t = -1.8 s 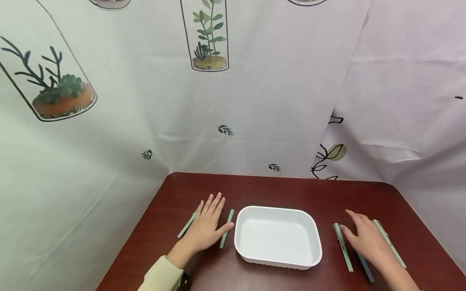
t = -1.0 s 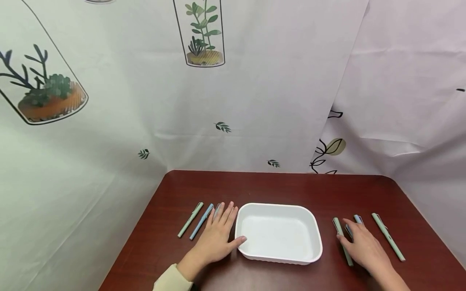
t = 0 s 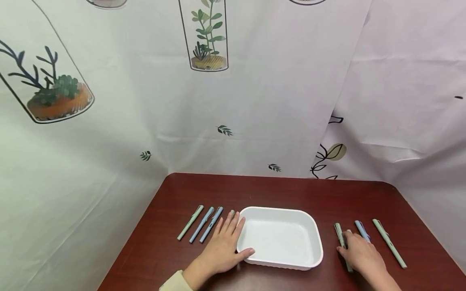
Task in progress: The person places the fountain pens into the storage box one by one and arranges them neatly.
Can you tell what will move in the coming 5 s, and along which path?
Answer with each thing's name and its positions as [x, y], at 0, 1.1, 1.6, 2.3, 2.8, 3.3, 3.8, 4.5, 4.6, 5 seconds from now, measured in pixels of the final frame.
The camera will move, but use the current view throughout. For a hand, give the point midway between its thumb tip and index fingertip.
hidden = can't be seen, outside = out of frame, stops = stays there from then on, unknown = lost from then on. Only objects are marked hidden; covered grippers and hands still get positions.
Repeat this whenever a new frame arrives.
light green fountain pen: [344, 247] [338, 241] [329, 236] [310, 232] [294, 233] [281, 233] [272, 234] [259, 234] [257, 235] [254, 235]
right hand: [342, 244] [335, 236] [326, 231] [308, 229] [291, 230] [278, 230] [267, 233] [255, 235] [253, 235] [250, 237]

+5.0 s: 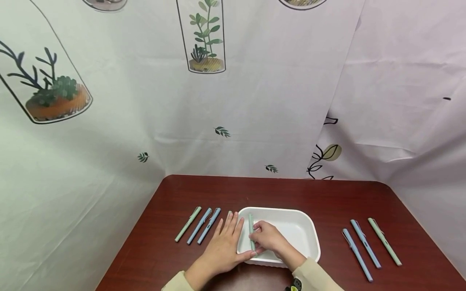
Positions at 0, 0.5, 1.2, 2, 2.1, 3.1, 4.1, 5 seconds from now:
right hand: [248, 238] [245, 239] [245, 240] [247, 239] [248, 238] [281, 230] [324, 231] [348, 239]

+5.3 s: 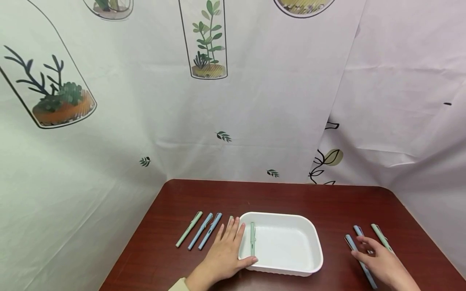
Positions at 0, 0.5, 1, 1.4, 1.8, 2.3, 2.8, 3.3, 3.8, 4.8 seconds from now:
light blue fountain pen: [360, 260] [360, 260] [360, 261] [360, 261] [359, 261] [357, 258] [353, 251] [350, 249] [341, 244] [319, 238]
right hand: [355, 248] [358, 253] [356, 258] [356, 259] [357, 259] [357, 257] [351, 245] [344, 239] [340, 236] [318, 231]

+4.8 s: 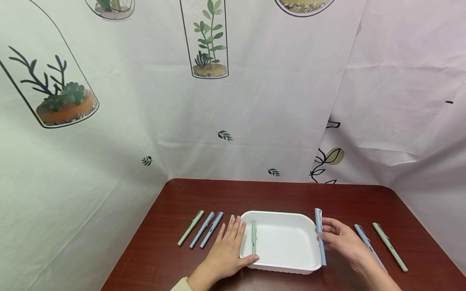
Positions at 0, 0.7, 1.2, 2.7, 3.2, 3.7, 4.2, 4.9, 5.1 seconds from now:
light blue fountain pen: [320, 237] [308, 235] [301, 235] [285, 237] [280, 238] [276, 239] [271, 239] [265, 240] [264, 240]
right hand: [319, 230] [306, 228] [299, 229] [282, 232] [277, 233] [273, 235] [269, 236] [263, 237] [262, 238]

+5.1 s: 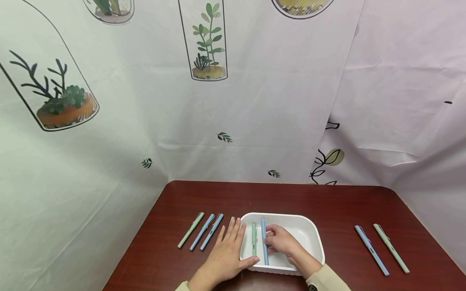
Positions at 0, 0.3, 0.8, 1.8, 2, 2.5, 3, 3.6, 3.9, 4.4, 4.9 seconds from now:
right hand: [262, 239] [260, 240] [261, 242] [264, 243] [267, 242] [275, 236] [286, 232] [302, 230] [308, 227] [326, 228] [346, 230]

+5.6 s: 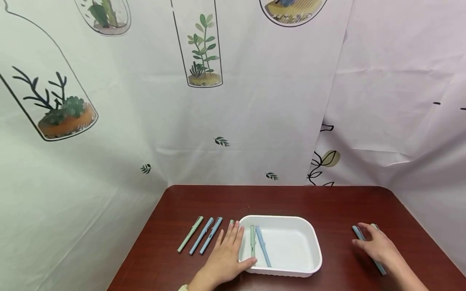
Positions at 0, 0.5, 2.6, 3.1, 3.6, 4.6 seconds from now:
light blue fountain pen: [368, 250] [368, 250] hidden hidden [357, 243] [336, 236]

